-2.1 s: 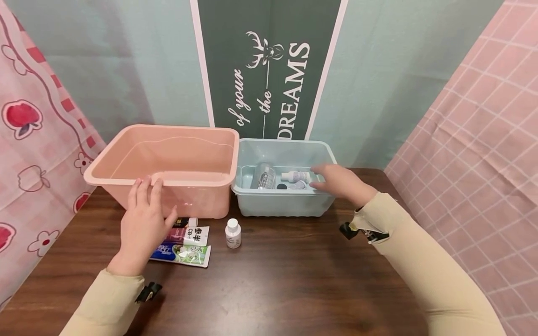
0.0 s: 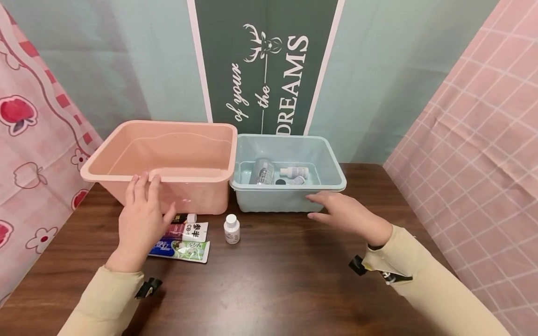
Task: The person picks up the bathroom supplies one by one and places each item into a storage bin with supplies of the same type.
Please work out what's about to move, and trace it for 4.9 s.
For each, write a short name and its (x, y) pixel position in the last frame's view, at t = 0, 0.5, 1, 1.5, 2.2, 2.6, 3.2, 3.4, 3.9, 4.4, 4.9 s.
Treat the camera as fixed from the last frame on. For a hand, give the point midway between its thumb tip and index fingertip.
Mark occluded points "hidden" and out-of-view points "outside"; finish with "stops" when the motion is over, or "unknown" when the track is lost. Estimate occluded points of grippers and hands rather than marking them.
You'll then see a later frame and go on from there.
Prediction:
right hand: (314, 208) (311, 213) (308, 214) (301, 219) (287, 227) (282, 230) (273, 226) (267, 226) (255, 227) (247, 227) (242, 228)

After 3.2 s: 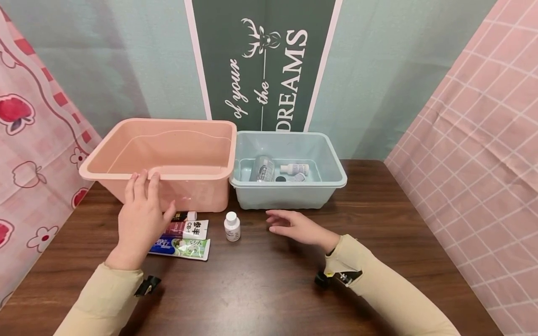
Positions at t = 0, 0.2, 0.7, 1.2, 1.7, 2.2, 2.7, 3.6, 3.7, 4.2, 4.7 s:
right hand: (273, 223) (267, 224) (255, 225) (247, 225) (242, 226) (237, 227) stops

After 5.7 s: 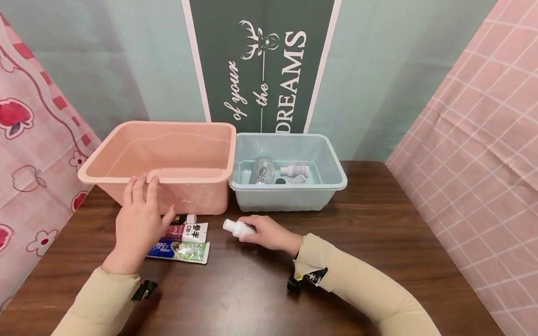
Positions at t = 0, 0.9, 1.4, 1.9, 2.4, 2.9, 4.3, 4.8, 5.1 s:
small white bottle: (240, 230) (250, 228) (260, 227) (272, 228) (278, 227) (284, 227) (293, 227) stops
right hand: (242, 236) (253, 233) (264, 231) (275, 232) (283, 231) (289, 230) (300, 229) stops

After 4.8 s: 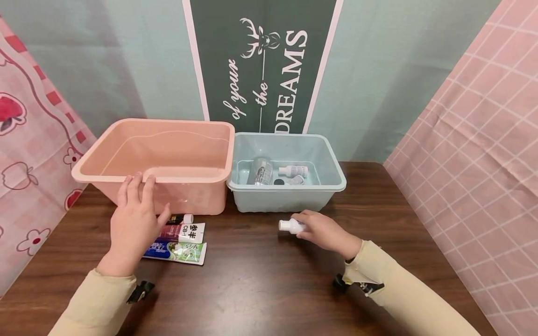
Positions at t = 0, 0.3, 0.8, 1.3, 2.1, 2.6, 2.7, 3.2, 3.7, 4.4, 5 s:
small white bottle: (293, 227) (294, 226) (297, 225) (299, 220) (303, 216) (306, 213) (307, 212) (308, 210) (309, 205) (313, 198) (312, 193)
right hand: (301, 229) (302, 229) (305, 227) (307, 223) (312, 218) (315, 215) (315, 214) (317, 212) (318, 207) (324, 199) (321, 194)

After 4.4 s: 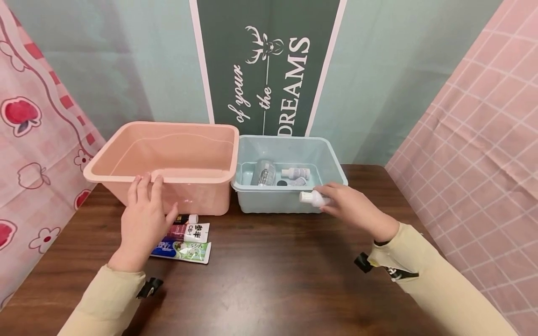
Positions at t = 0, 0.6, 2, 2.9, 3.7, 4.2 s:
small white bottle: (315, 199) (314, 194) (314, 178) (310, 175) (304, 173) (301, 170)
right hand: (325, 200) (322, 195) (323, 180) (319, 179) (315, 180) (313, 176)

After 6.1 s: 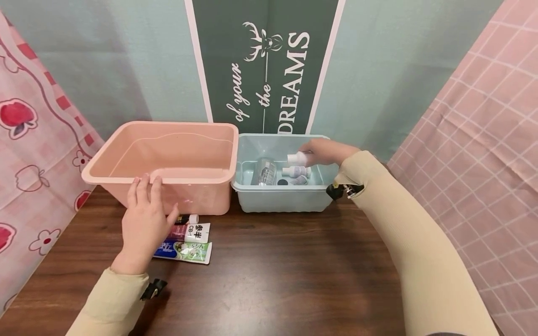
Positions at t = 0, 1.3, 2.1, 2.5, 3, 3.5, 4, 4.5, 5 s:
small white bottle: (299, 159) (300, 156) (297, 154) (297, 155) (298, 179) stops
right hand: (309, 161) (311, 159) (307, 157) (309, 157) (307, 151) (310, 154) (308, 160) (313, 172) (317, 180)

